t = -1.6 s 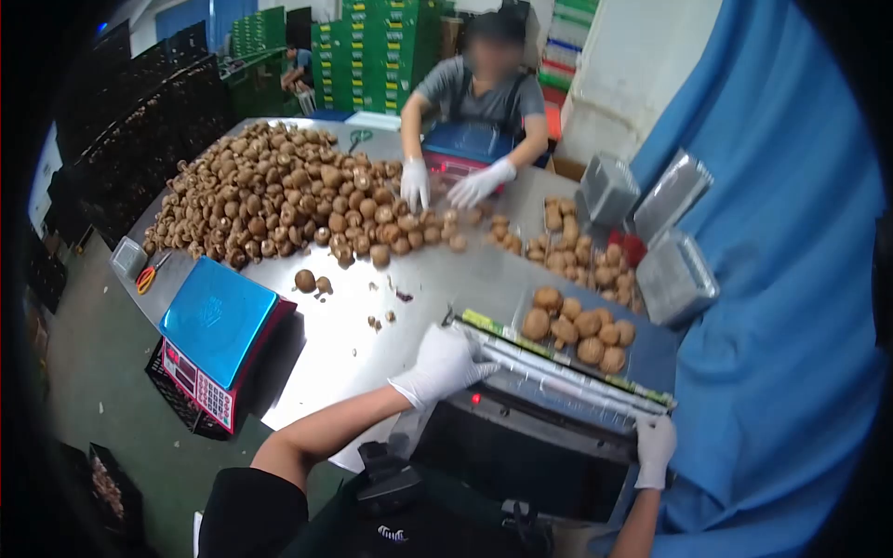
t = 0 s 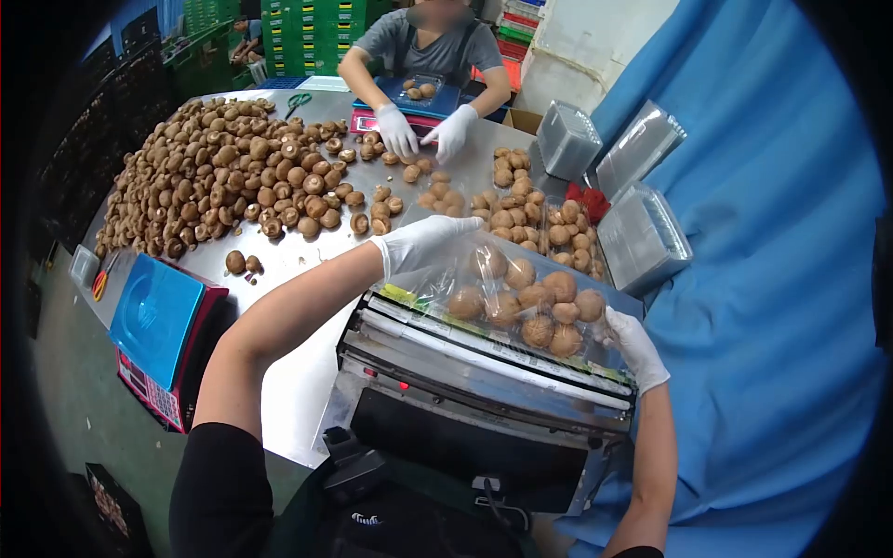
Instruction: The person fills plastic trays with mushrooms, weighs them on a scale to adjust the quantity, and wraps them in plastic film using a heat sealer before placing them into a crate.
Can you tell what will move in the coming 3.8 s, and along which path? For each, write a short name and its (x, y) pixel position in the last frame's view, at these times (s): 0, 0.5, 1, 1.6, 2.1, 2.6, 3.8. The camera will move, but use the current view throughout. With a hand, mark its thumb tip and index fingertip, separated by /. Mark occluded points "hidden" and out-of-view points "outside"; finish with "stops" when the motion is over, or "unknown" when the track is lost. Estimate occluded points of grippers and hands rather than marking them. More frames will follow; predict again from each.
clear plastic tray of mushrooms: (527, 300) (506, 308) (477, 318) (468, 434) (477, 431) (453, 483) (402, 521)
clear plastic wrapping film: (509, 286) hidden hidden (473, 385) (487, 377) (473, 356) (473, 356)

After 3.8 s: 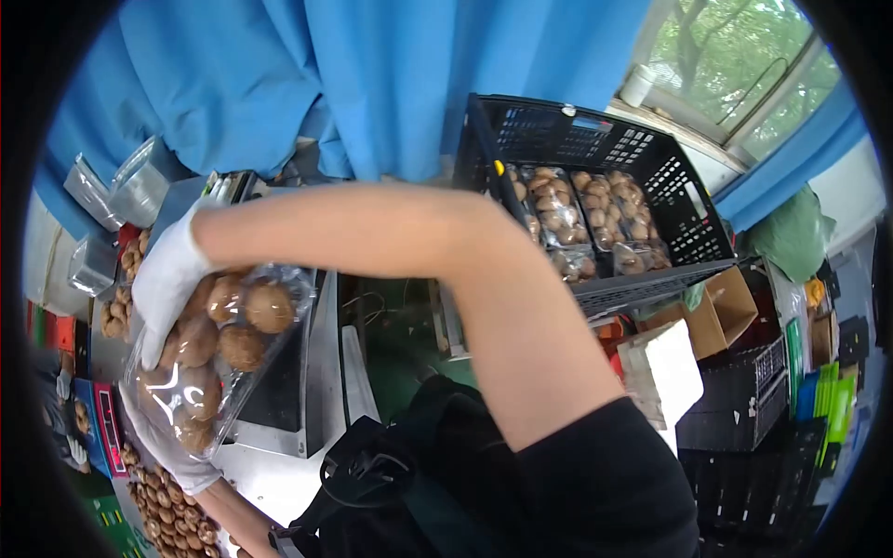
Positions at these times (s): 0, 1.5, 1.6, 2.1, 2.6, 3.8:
left hand: (134, 401)/(131, 370) (329, 393)/(342, 382) (312, 416)/(327, 401) (143, 469)/(147, 450) (100, 359)/(105, 360) (135, 335)/(137, 337)
right hand: (154, 369)/(177, 332) (542, 194)/(557, 204) (549, 158)/(570, 176) (199, 222)/(219, 221) (131, 237)/(140, 233) (149, 280)/(153, 279)

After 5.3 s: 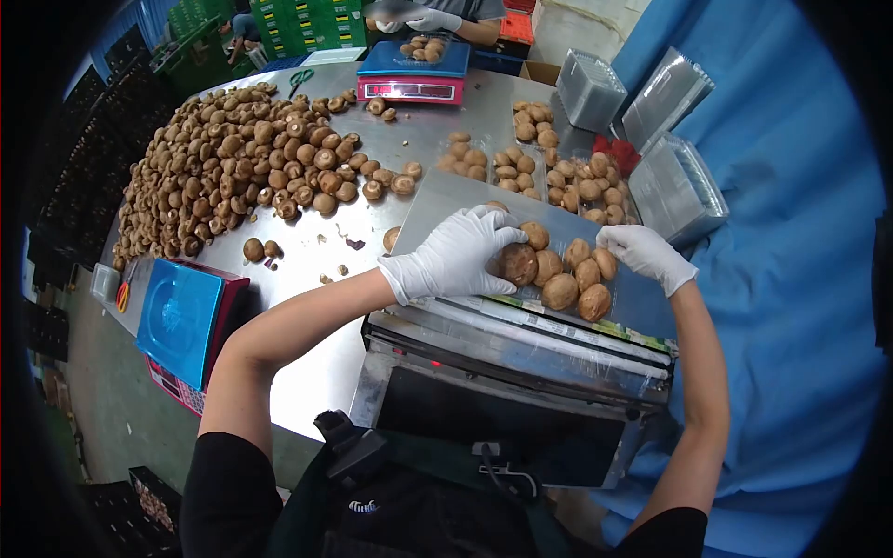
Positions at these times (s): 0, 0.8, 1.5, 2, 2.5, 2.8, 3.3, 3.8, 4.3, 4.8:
clear plastic tray of mushrooms: (547, 265) (520, 252) (544, 256) (544, 256) (544, 256) (544, 256) (544, 256) (544, 256) (544, 256) (536, 261)
dark brown mushroom: (519, 264) (491, 264) (455, 265) (148, 381) hidden hidden hidden hidden hidden hidden
large brown mushroom: hidden hidden hidden hidden (260, 182) (261, 177) (255, 189) (304, 270) (521, 279) (509, 276)
left hand: (505, 285)/(520, 233) (485, 244)/(464, 238) (451, 286)/(457, 241) (134, 370)/(143, 364) (122, 364)/(134, 370) (122, 355)/(130, 355) (129, 231)/(140, 222) (275, 278)/(308, 239) (384, 258)/(396, 235) (487, 239)/(498, 209)
right hand: (609, 248)/(602, 244) (525, 286)/(519, 238) (454, 305)/(453, 228) (315, 272)/(313, 240) (268, 183)/(255, 178) (263, 181)/(257, 168) (254, 171)/(256, 181) (300, 298)/(322, 247) (498, 293)/(546, 272) (509, 285)/(543, 269)

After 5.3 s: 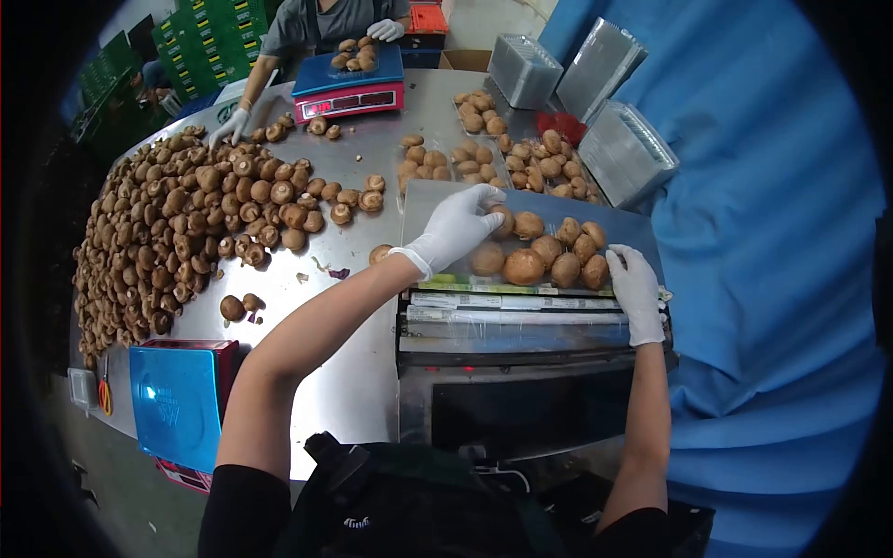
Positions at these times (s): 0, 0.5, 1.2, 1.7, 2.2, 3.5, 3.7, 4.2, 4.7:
clear plastic tray of mushrooms: (541, 251) (539, 249) (536, 248) (418, 242) (188, 376) (183, 386) (194, 365) (514, 245) (539, 252)
large brown mushroom: (523, 266) (523, 266) (521, 263) (369, 287) (180, 402) (178, 409) (186, 389) (488, 263) (525, 267)
left hand: (498, 220)/(498, 200) (500, 223)/(503, 208) (461, 231)/(449, 230) (295, 265)/(292, 268) (151, 417)/(157, 416) (151, 418)/(156, 422) (151, 389)/(155, 394) (423, 240)/(414, 245) (463, 244)/(450, 249)
right hand: (611, 254)/(614, 251) (595, 244)/(601, 221) (612, 256)/(610, 264) (511, 232)/(513, 243) (223, 336)/(230, 334) (218, 352)/(222, 348) (251, 335)/(254, 332) (594, 256)/(594, 259) (621, 266)/(621, 261)

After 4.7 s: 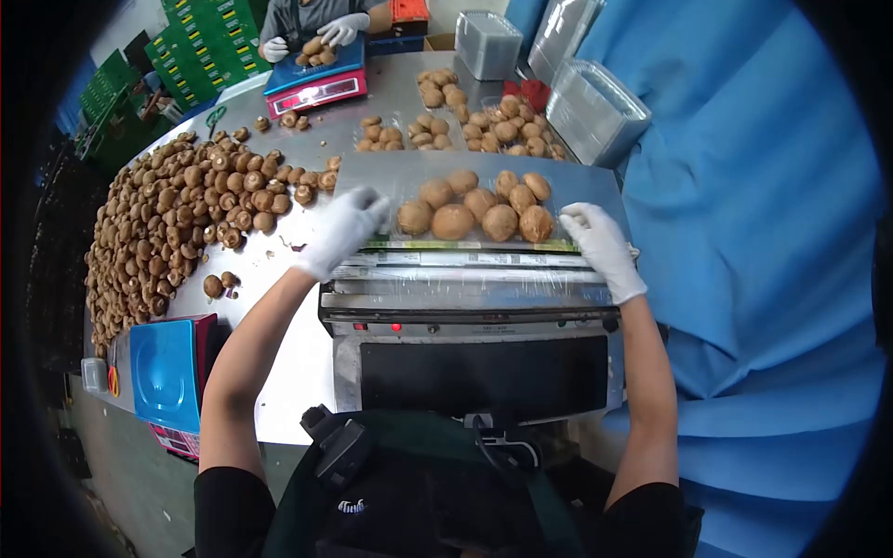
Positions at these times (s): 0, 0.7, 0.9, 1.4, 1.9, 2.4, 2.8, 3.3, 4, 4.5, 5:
clear plastic tray of mushrooms: (474, 208) (474, 208) (474, 208) (474, 208) (481, 207) (479, 204) (484, 361) (477, 369) (457, 421) (387, 448) (360, 444)
large brown mushroom: (451, 222) (451, 222) (451, 222) (451, 222) (453, 224) (453, 223) (456, 384) (450, 389) hidden hidden hidden
clear plastic wrapping film: (474, 279) (479, 276) (473, 308) (466, 190) (462, 208) (474, 212) (477, 305) (473, 312) (474, 272) stops
left hand: (382, 203)/(376, 211) (381, 277)/(375, 288) (353, 312)/(344, 327) (405, 128)/(418, 133) (409, 160)/(415, 172) (386, 176)/(390, 191) (391, 321)/(398, 340) (363, 340)/(373, 348) (453, 446)/(478, 426) (356, 416)/(398, 409) (282, 361)/(322, 373)
right hand: (571, 219)/(574, 215) (604, 281)/(606, 295) (614, 331)/(624, 352) (564, 142)/(548, 144) (561, 162)/(543, 183) (571, 189)/(561, 206) (594, 337)/(576, 355) (591, 344)/(586, 361) (503, 420)/(499, 409) (458, 431)/(446, 418) (398, 439)/(417, 432)

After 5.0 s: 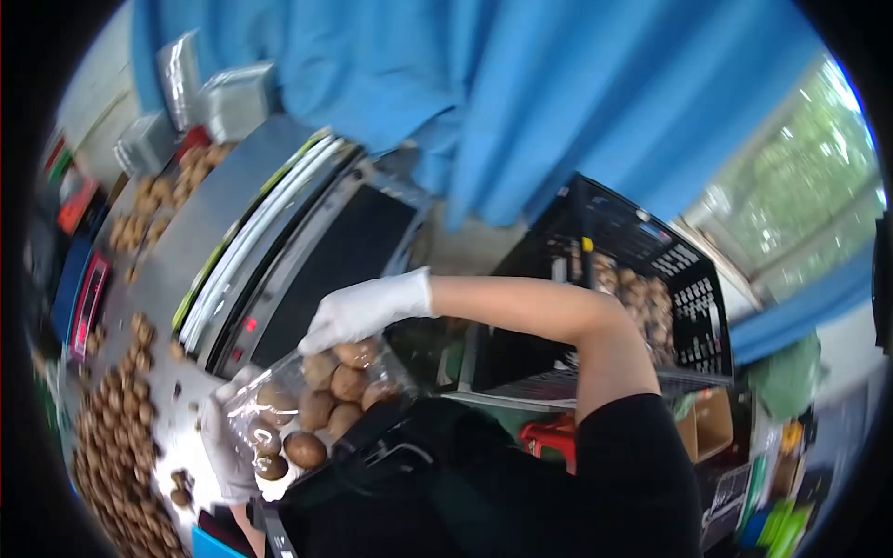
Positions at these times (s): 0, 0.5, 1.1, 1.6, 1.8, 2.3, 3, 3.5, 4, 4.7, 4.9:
clear plastic tray of mushrooms: (318, 407) (586, 254) (621, 330) (611, 336) (611, 337) (619, 331) (603, 323) hidden hidden hidden hidden
clear plastic tray of mushrooms: (137, 275) (137, 275) (137, 275) (137, 275) (137, 275) (137, 275) (137, 275) (137, 275) (137, 275) (135, 300) (135, 308)
left hand: (203, 404)/(232, 385) (388, 231)/(411, 217) (437, 298)/(443, 308) (412, 311)/(419, 319) (414, 310)/(421, 319) (413, 322)/(421, 330) (417, 337)/(422, 336) (295, 366)/(324, 370) (151, 328)/(157, 330) (126, 330)/(130, 332) (124, 340)/(127, 341)
right hand: (308, 351)/(326, 347) (637, 218)/(614, 220) (646, 315)/(633, 334) (632, 324)/(622, 346) (634, 322)/(620, 337) (636, 315)/(621, 331) (621, 310)/(609, 322) (531, 193)/(519, 200) (136, 221)/(145, 219) (132, 255)/(126, 254) (130, 262)/(123, 264)

